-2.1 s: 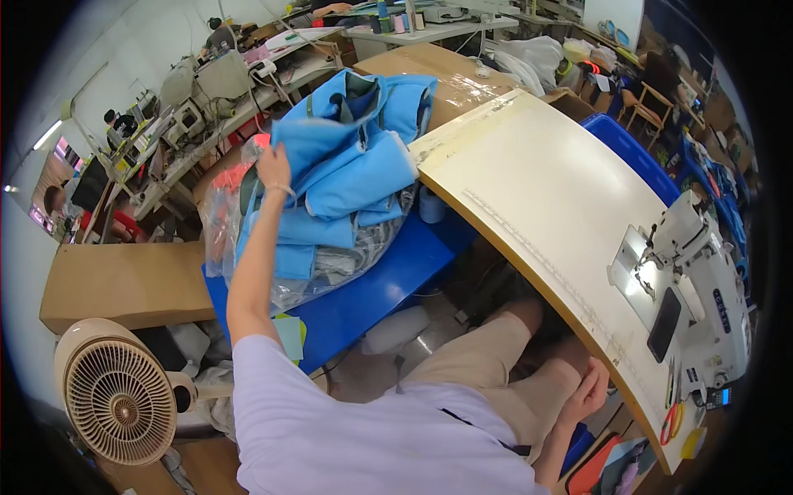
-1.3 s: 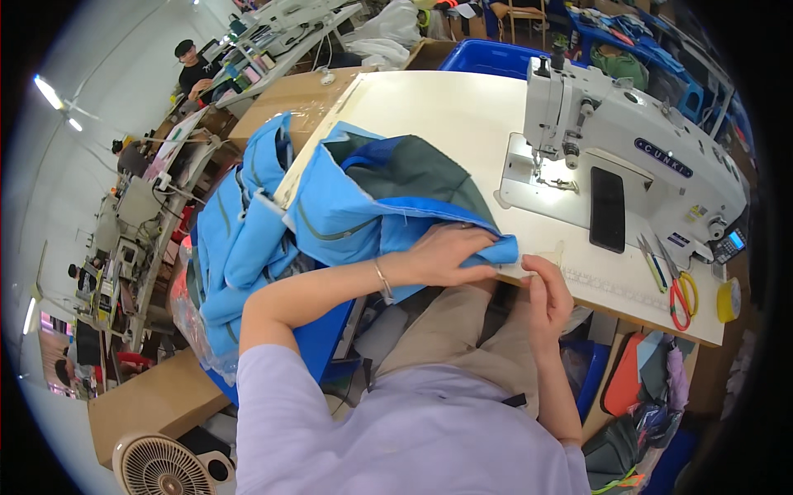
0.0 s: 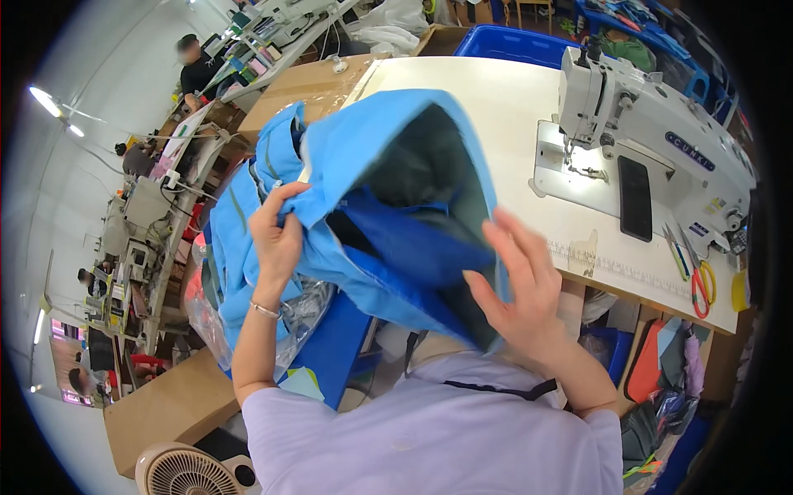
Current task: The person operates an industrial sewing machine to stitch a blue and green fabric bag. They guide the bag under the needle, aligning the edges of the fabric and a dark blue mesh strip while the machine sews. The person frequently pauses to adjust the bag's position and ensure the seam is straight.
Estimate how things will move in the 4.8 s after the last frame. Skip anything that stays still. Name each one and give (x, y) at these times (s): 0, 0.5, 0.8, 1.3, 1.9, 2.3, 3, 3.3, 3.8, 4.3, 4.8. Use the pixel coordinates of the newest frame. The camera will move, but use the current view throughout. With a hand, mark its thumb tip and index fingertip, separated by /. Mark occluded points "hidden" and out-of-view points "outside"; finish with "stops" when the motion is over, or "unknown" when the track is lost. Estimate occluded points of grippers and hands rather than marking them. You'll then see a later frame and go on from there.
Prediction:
light blue fabric bag with green lining and dark blue mesh: (396, 217) (340, 261) (347, 229) (429, 223) (457, 220) (467, 215) (479, 212) (476, 194) (475, 212) (464, 223) (466, 213)
left hand: (292, 214)/(306, 187) (237, 266)/(252, 246) (366, 36)/(390, 22) (463, 172)/(474, 149) (506, 153)/(511, 146) (541, 154)/(531, 137) (549, 145)/(549, 131) (507, 239)/(533, 235) (491, 134)/(496, 126) (435, 236)/(422, 230) (432, 230)/(417, 227)
right hand: (468, 279)/(485, 228) (478, 232)/(462, 199) (406, 288)/(395, 278) (464, 267)/(458, 260) (486, 300)/(476, 297) (474, 311)/(467, 302) (473, 307)/(467, 295) (468, 307)/(464, 302) (469, 301)/(466, 294) (481, 302)/(489, 320) (474, 332)/(467, 314)

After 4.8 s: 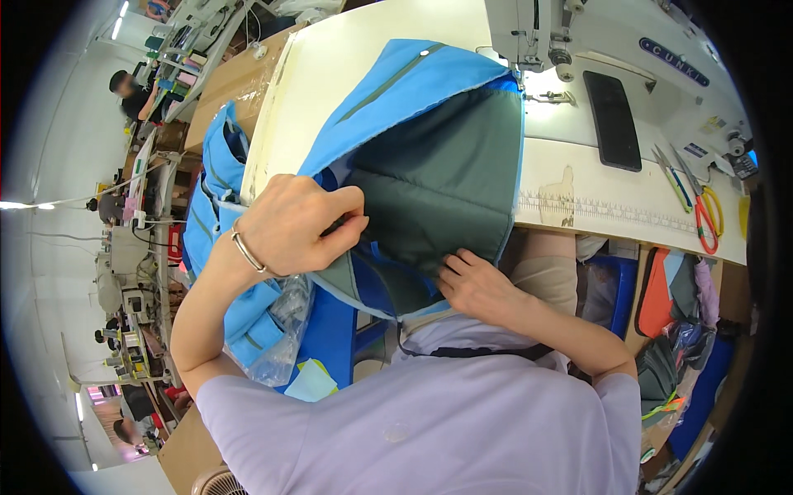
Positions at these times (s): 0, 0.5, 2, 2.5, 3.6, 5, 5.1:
light blue fabric bag with green lining and dark blue mesh: (409, 179) (420, 167) (434, 162) (422, 164) (429, 144) (428, 157) (428, 156)
left hand: (358, 223)/(342, 223) (390, 128)/(374, 104) (488, 92)/(479, 91) (488, 106)/(482, 86) (501, 118)/(501, 137) (493, 103)/(490, 100) (491, 105)/(487, 101)
right hand: (456, 298)/(444, 281) (504, 148)/(490, 141) (449, 271)/(480, 298) (446, 274)/(474, 301) (512, 144)/(511, 133) (500, 199)/(498, 177) (499, 204)/(498, 183)

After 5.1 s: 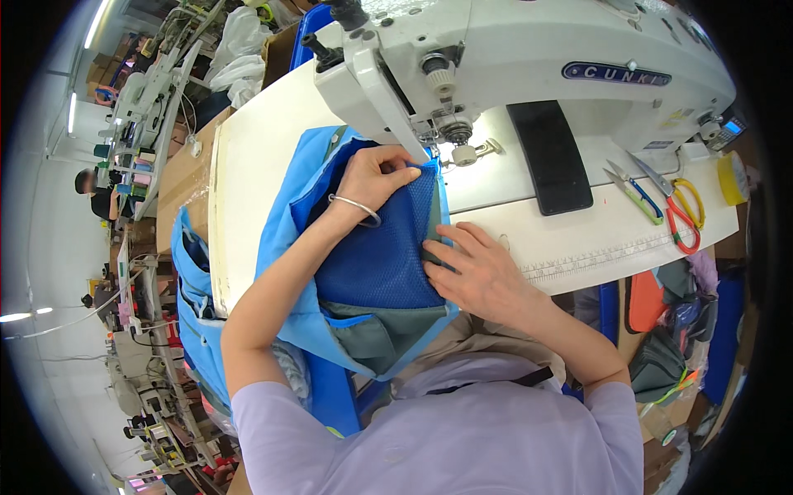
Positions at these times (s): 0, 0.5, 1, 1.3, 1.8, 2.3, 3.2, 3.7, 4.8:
left hand: (415, 172)/(410, 165) (417, 169)/(412, 163) (411, 185)/(424, 169) (414, 196)/(430, 175) (417, 198)/(431, 180) (416, 193)/(430, 175) (423, 180)/(429, 167) (425, 172)/(431, 155) (430, 318)/(439, 283)
right hand: (439, 284)/(434, 265) (439, 284)/(435, 267) (442, 286)/(434, 267) (450, 262)/(439, 230) (444, 274)/(436, 237) (444, 268)/(439, 232) (452, 245)/(448, 220) (452, 234)/(450, 215) (450, 318)/(449, 305)

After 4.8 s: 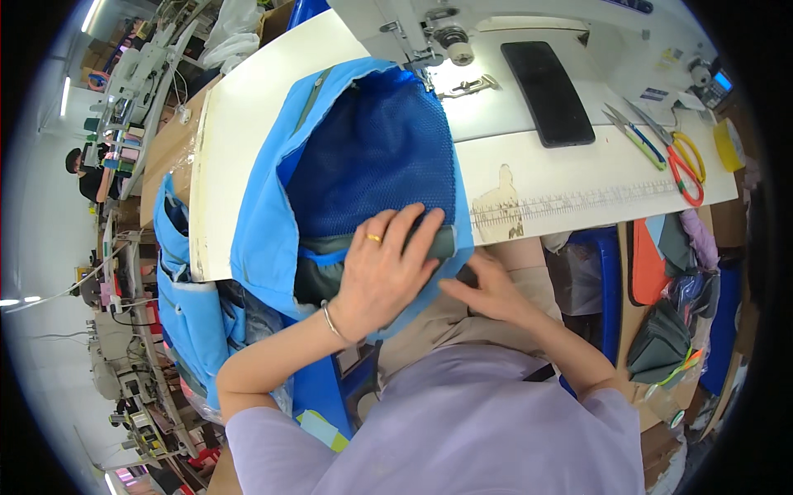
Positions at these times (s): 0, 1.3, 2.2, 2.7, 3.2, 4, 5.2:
light blue fabric bag with green lining and dark blue mesh: (353, 198) (357, 207) (355, 189) (342, 186) (353, 177) (348, 185) (351, 178)
left hand: (426, 268)/(437, 221) (354, 146)/(344, 137) (402, 250)/(398, 234) (399, 194)/(415, 148) (384, 168)/(407, 149) (413, 174)/(432, 131) (399, 155)/(417, 129)
right hand: (447, 272)/(446, 260) (401, 320)/(401, 322) (447, 232)/(440, 207) (448, 247)/(445, 230) (431, 245)/(425, 229) (447, 254)/(443, 240) (458, 207)/(464, 196)

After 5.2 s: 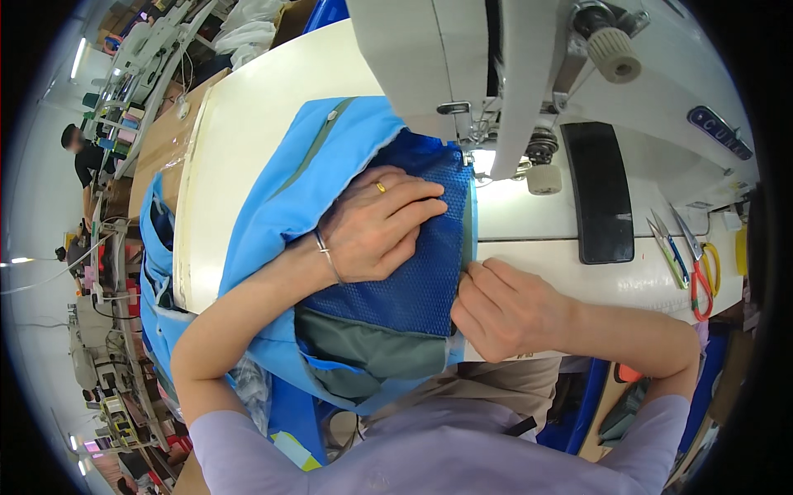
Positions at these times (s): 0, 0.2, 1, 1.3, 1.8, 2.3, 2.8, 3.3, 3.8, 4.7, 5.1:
light blue fabric bag with green lining and dark blue mesh: (353, 254) (351, 252) (349, 251) (351, 249) (355, 247) (359, 250) (346, 253) (346, 249) (342, 246) (344, 243) (332, 269)
left hand: (412, 230)/(439, 205) (434, 230)/(456, 186) (437, 243)/(466, 211) (440, 243)/(468, 211) (439, 218)/(467, 191) (425, 208)/(461, 185) (429, 333)/(443, 265) (399, 309)/(433, 287) (435, 298)/(459, 258) (427, 224)/(462, 209) (402, 380)/(431, 349)
right hand: (469, 305)/(478, 296) (471, 305)/(481, 298) (488, 297)/(480, 279) (486, 296)/(481, 279) (485, 276)/(478, 260) (462, 314)/(460, 291) (464, 303)/(467, 294) (472, 306)/(472, 295) (474, 306)/(472, 295) (475, 262)/(476, 253) (483, 291)/(471, 280)

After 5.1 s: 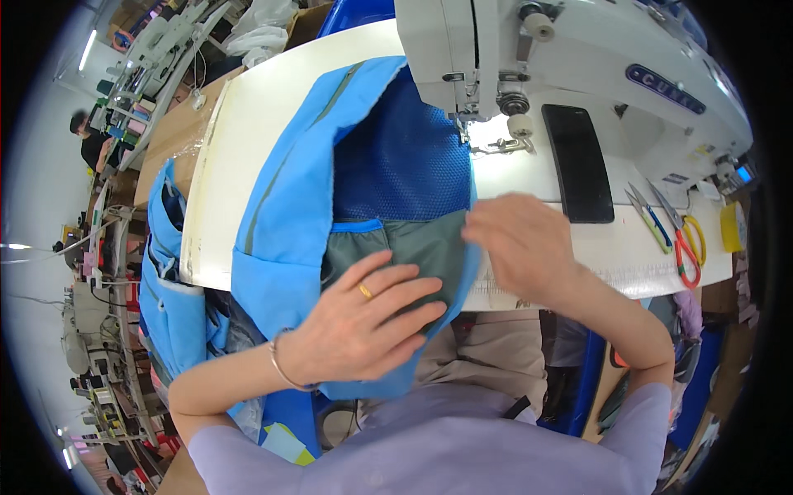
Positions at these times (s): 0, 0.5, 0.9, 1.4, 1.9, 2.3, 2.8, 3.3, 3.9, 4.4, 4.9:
light blue fabric bag with green lining and dark blue mesh: (349, 223) (362, 230) (381, 232) (355, 231) (363, 236) (370, 237) (369, 236) (375, 227) (366, 215) (360, 213) (358, 197)
left hand: (409, 332)/(438, 294) (304, 225)/(343, 205) (340, 233)/(375, 222) (366, 268)/(381, 267) (375, 274)/(388, 274) (410, 296)/(425, 244) (416, 227)/(431, 222) (430, 220)/(428, 212) (438, 248)/(453, 207) (447, 242)/(460, 207) (438, 179)/(456, 168)
right hand: (482, 249)/(472, 235) (449, 348)/(461, 331) (454, 308)/(463, 301) (384, 347)/(386, 341) (406, 345)/(411, 355) (419, 354)/(422, 358) (416, 347)/(422, 355) (494, 263)/(490, 244) (483, 232)/(491, 229) (498, 233)/(482, 212) (491, 196)/(483, 180)

